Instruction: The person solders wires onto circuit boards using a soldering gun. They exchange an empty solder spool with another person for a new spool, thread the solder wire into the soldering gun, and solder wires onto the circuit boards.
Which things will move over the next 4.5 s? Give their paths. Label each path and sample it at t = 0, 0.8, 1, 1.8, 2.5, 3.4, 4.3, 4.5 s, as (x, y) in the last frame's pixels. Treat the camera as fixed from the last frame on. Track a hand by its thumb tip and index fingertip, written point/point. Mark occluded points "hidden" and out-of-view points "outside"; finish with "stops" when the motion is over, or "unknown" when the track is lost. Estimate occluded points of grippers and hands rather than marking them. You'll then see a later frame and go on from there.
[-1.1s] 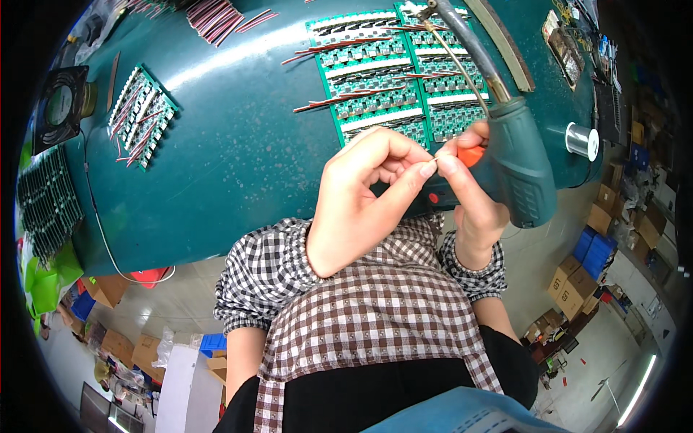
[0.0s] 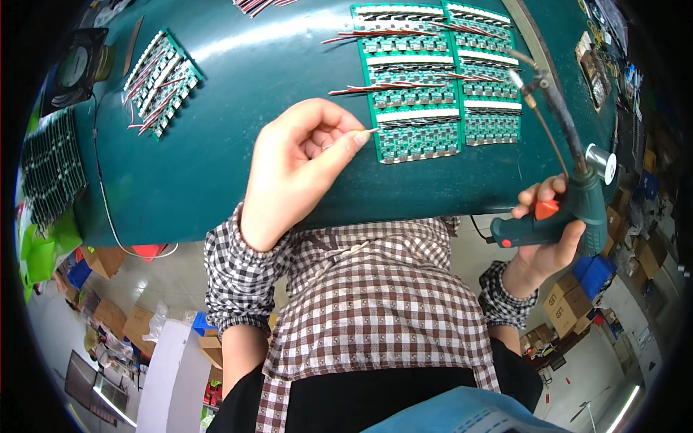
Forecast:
green soldering gun: (580, 193) (527, 174) (524, 167) (573, 167) (581, 194) (531, 204) (514, 212) (511, 212)
short thin wire: (367, 131) (366, 147) (363, 143) (359, 146) (356, 148) (369, 138) stops
left hand: (356, 134)/(353, 128) (376, 142)/(369, 133) (373, 139)/(368, 127) (416, 184)/(418, 179) (367, 150)/(360, 145) (375, 139)/(373, 133) stops
right hand: (578, 228)/(553, 176) (542, 199)/(509, 167) (538, 195)/(502, 162) (577, 185)/(557, 152) (588, 226)/(559, 179) (530, 231)/(507, 198) (504, 245)/(493, 209) (500, 246)/(492, 211)

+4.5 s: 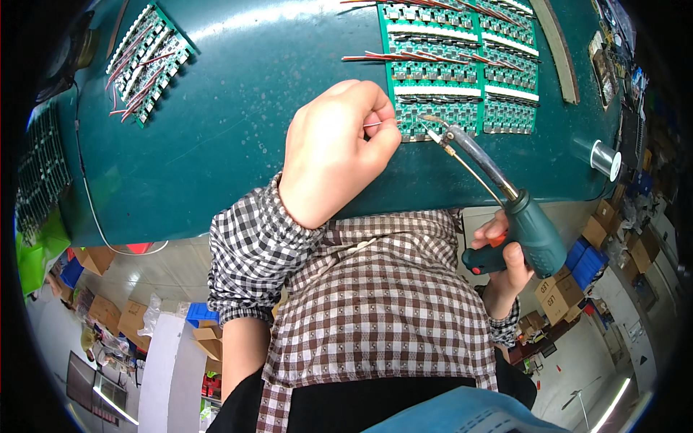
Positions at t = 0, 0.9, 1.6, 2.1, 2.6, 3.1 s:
right hand: (510, 248)/(501, 209) (493, 253)/(493, 228) (490, 255)/(490, 228) (490, 252)/(492, 213) (496, 255)/(496, 226) unknown

